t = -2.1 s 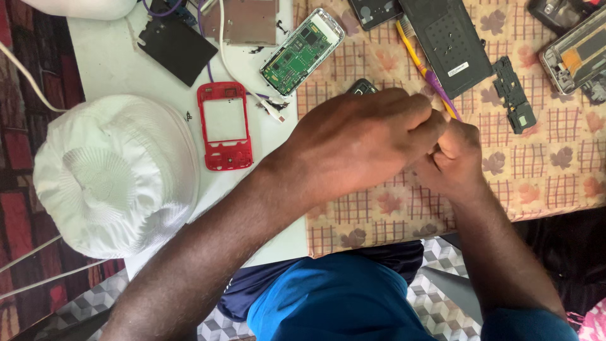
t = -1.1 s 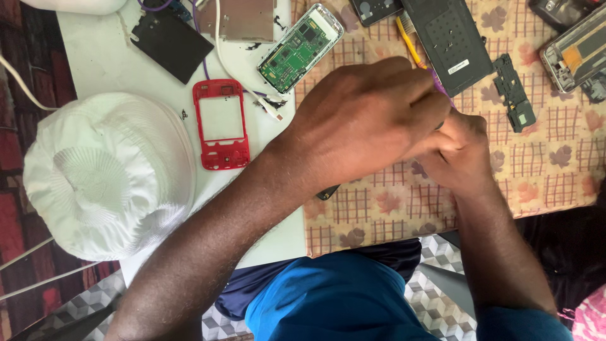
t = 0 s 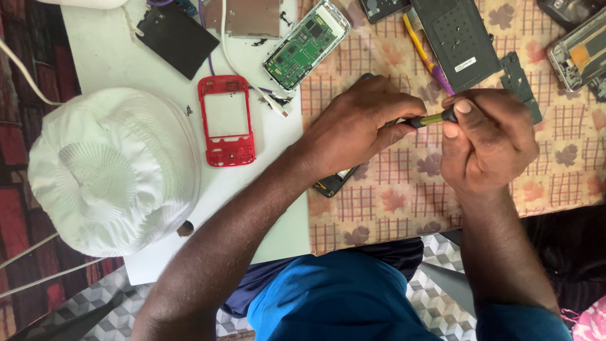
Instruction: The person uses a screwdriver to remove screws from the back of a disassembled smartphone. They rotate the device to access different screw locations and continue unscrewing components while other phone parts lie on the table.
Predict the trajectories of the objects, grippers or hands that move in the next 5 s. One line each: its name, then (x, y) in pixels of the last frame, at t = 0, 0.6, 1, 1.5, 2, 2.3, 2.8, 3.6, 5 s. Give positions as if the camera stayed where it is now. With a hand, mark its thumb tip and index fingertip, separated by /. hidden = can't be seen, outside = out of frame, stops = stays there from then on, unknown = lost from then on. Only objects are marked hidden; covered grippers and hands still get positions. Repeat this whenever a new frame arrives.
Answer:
left hand: (411, 137)/(419, 113) (413, 136)/(420, 118) (411, 138)/(429, 116) (419, 141)/(429, 120) (419, 140)/(424, 120) (420, 143)/(432, 120) (420, 143)/(409, 125) (419, 143)/(418, 123) (421, 143)/(433, 112)
right hand: (444, 125)/(457, 105) (439, 122)/(450, 109) (440, 123)/(451, 112) (437, 126)/(450, 113) (438, 129)/(450, 115) (436, 130)/(450, 116) (438, 133)/(451, 117) (439, 134)/(452, 120) (441, 125)/(451, 113)

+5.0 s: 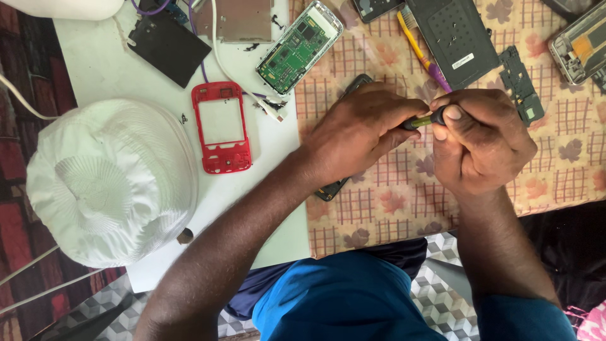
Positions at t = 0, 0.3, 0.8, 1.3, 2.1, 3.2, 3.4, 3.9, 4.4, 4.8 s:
left hand: (415, 140)/(426, 109) (416, 139)/(407, 119) (415, 139)/(410, 116) (412, 151)/(421, 114) (412, 144)/(415, 122) (406, 140)/(422, 123) (411, 154)/(422, 110) (409, 152)/(407, 113) (408, 157)/(412, 120) (406, 141)/(414, 118)
right hand: (433, 122)/(443, 110) (420, 120)/(447, 112) (431, 117)/(452, 111) (425, 131)/(444, 116) (434, 130)/(449, 118) (434, 132)/(446, 118) (433, 134)/(445, 115) (435, 133)/(446, 115) stops

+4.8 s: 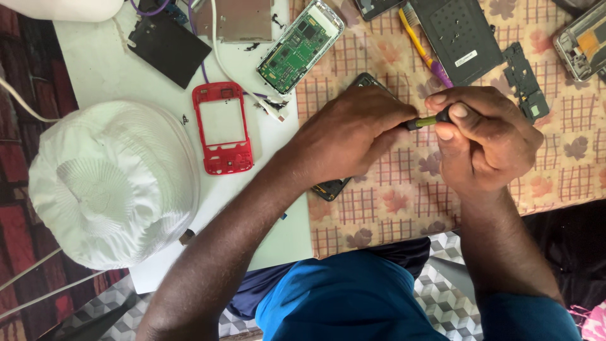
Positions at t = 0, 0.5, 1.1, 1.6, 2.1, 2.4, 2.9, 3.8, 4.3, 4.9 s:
left hand: (407, 140)/(415, 116) (411, 154)/(414, 119) (411, 144)/(415, 122) (408, 144)/(413, 120) (412, 143)/(415, 118) (408, 150)/(423, 109) (407, 144)/(408, 115) (408, 149)/(416, 113) (405, 140)/(418, 123) (396, 137)/(426, 118)

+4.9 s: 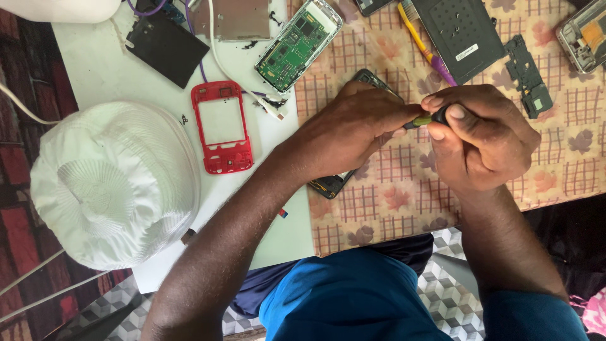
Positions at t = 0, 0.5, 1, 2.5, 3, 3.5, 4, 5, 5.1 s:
black and yellow-green screwdriver: (420, 120) (449, 97) (408, 100) (408, 108) (407, 106) (407, 108) (404, 109) (400, 111) (397, 112)
left hand: (394, 133)/(424, 114) (355, 104)/(369, 77) (353, 128)/(368, 92) (394, 130)/(394, 105) (387, 126)/(405, 102) (396, 128)/(407, 97) (393, 131)/(405, 104) (402, 131)/(404, 106) (400, 133)/(385, 107)
right hand: (428, 130)/(445, 113) (453, 95)/(506, 77) (413, 96)/(443, 75) (418, 111)/(434, 92) (418, 109)/(435, 91) (417, 110)/(436, 91) (414, 112)/(428, 94) (402, 111)/(419, 98) (400, 110)/(419, 98)

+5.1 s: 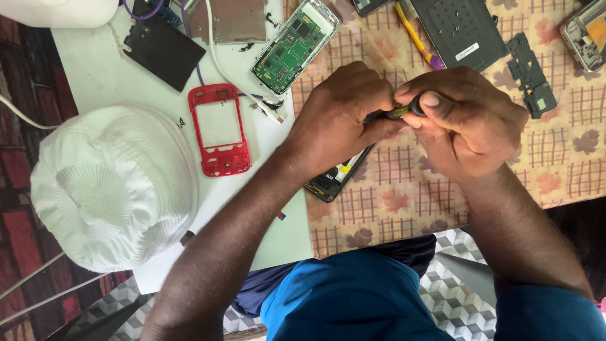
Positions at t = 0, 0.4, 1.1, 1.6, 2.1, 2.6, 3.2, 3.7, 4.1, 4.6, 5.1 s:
left hand: (401, 134)/(386, 108) (402, 133)/(386, 106) (395, 134)/(405, 109) (405, 135)/(392, 107) (403, 132)/(389, 107) (407, 135)/(411, 90) (406, 132)/(391, 106) (400, 135)/(408, 95) (396, 131)/(408, 99) (402, 135)/(402, 105) (407, 141)/(409, 95)

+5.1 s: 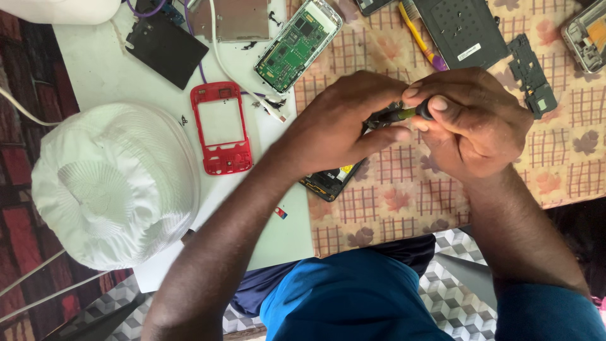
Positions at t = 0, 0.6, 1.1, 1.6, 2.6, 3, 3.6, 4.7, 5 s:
black and yellow-green screwdriver: (404, 114) (402, 114) (408, 112) (407, 114) (407, 116) (408, 113) (405, 116) (425, 108) (412, 123)
left hand: (407, 141)/(409, 94) (400, 134)/(386, 109) (394, 133)/(400, 93) (400, 135)/(392, 112) (399, 144)/(406, 99) (387, 126)/(404, 101) (405, 135)/(391, 109) (350, 128)/(362, 100) (353, 170)/(357, 78)
right hand: (409, 119)/(424, 101) (405, 115)/(422, 97) (412, 117)/(431, 96) (411, 118)/(429, 98) (412, 115)/(431, 100) (411, 121)/(431, 100) (411, 122)/(429, 106) (445, 109)/(484, 92) (435, 139)/(428, 125)

